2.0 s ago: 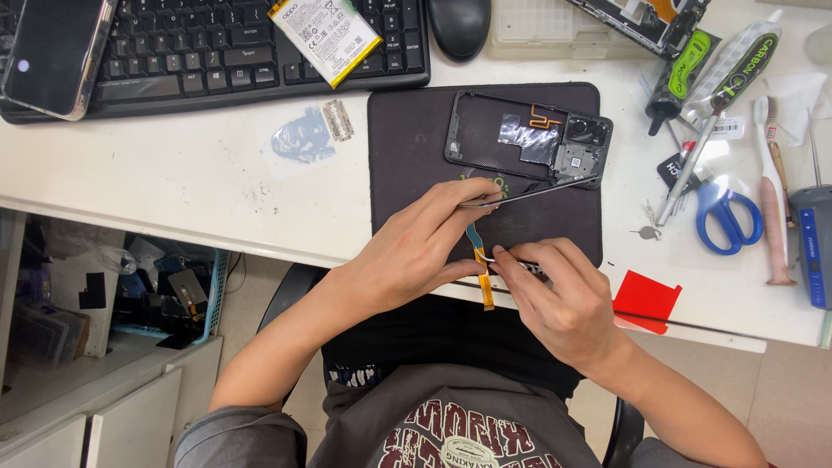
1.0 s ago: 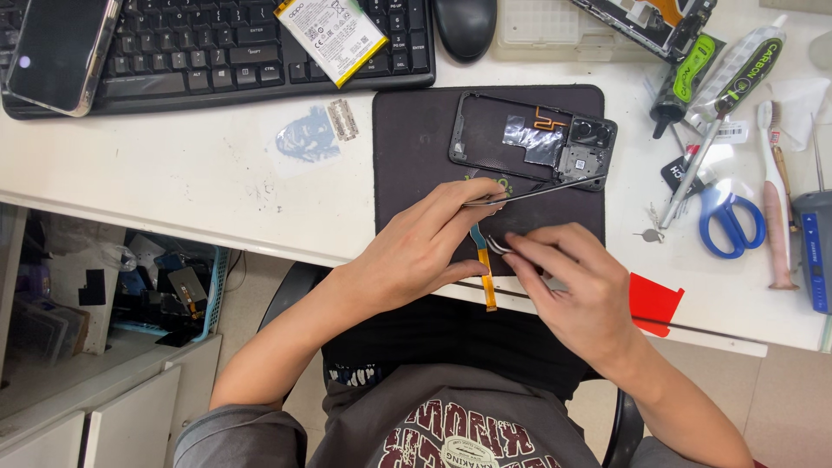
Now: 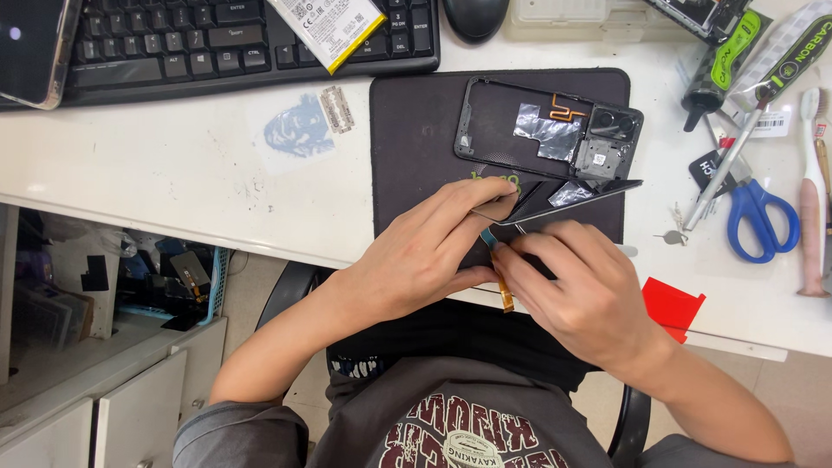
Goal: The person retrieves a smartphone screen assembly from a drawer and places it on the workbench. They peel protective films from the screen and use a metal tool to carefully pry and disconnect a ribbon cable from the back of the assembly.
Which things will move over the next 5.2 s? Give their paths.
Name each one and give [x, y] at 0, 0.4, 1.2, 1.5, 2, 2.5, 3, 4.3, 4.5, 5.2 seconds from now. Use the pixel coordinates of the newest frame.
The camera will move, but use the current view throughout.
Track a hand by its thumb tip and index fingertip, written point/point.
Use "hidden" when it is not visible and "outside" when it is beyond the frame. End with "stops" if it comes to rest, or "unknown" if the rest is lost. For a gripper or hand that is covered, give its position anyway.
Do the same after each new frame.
curved metal tweezers: [575, 244] hidden hidden hidden [566, 249] [563, 249] [563, 251] [557, 268] [544, 279] [547, 285]
left hand: [489, 283]/[509, 203] [490, 285]/[501, 206] [487, 287]/[501, 210] [488, 288]/[500, 209] [487, 287]/[498, 211] [482, 284]/[494, 211] [479, 289]/[493, 211] [485, 284]/[494, 214] stops
right hand: [511, 274]/[505, 247] [503, 269]/[495, 247] [498, 269]/[497, 254] [499, 266]/[493, 252] [496, 255]/[500, 247] [490, 255]/[497, 250] [488, 256]/[498, 252] [547, 266]/[539, 247] [530, 274]/[519, 256] [523, 271]/[518, 250]

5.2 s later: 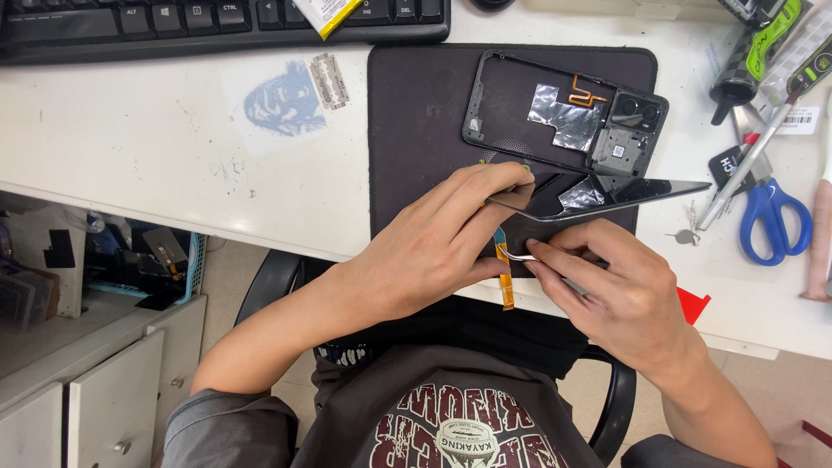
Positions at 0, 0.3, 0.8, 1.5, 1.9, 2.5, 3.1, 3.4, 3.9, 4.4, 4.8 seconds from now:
smartphone screen assembly with orange ribbon cable: [585, 194] [584, 191] [585, 190] [581, 189] [579, 186] [571, 186] [557, 181] stops
curved metal tweezers: [562, 277] [559, 274] [558, 271] [558, 270] [559, 268] [665, 236] stops
small clear plastic bag with barcode label: [784, 148] [784, 148] [784, 148] [784, 148] [784, 148] [784, 148] [784, 148] [784, 148] [804, 151] outside outside
left hand: [502, 279]/[517, 206] [502, 280]/[517, 205] [500, 278]/[519, 201] [499, 278]/[518, 201] [499, 276]/[517, 198] [503, 269]/[522, 197] stops
right hand: [538, 261]/[535, 240] [534, 265]/[534, 243] [529, 265]/[528, 242] [531, 264]/[528, 244] [528, 266]/[529, 244] [628, 222]/[642, 202] [744, 180]/[781, 150] [727, 226]/[762, 210] [789, 195]/outside [795, 188]/[824, 165] [754, 179]/[786, 158]

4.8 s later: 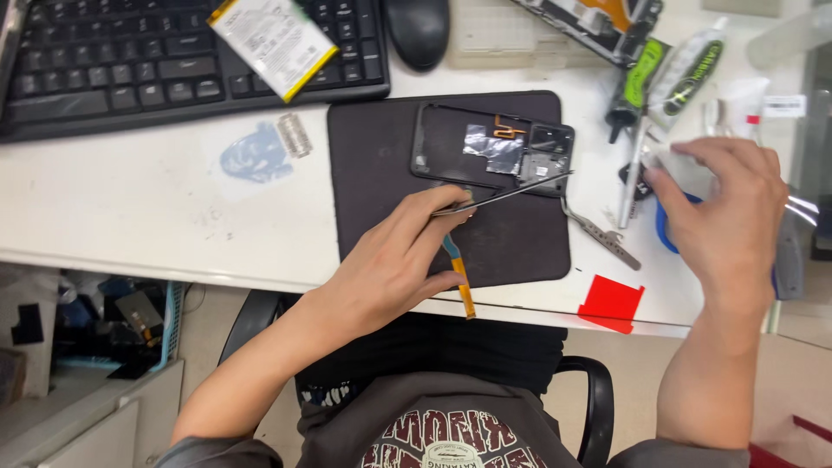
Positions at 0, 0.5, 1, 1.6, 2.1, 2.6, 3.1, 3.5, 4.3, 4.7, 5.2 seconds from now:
smartphone screen assembly with orange ribbon cable: [499, 196] [506, 190] [500, 165] [505, 176] [517, 201] [512, 216] stops
double-edge razor blade: [294, 135] [294, 135] [287, 174] [277, 227] [527, 271] [489, 267] [506, 255] [474, 276] [468, 275] stops
left hand: [462, 284]/[471, 210] [459, 284]/[460, 211] [466, 252]/[466, 196] [462, 261]/[465, 195] [457, 294]/[468, 221] [453, 290]/[461, 223] stops
right hand: [668, 182]/[687, 162] [344, 292]/[315, 235] [323, 219]/[310, 204] [269, 228]/[233, 198] [543, 266]/[554, 258] [494, 265]/[510, 236] [505, 267]/[511, 248] [492, 295]/[479, 275] [483, 292]/[470, 272] [481, 295]/[470, 273] [473, 291]/[468, 273]

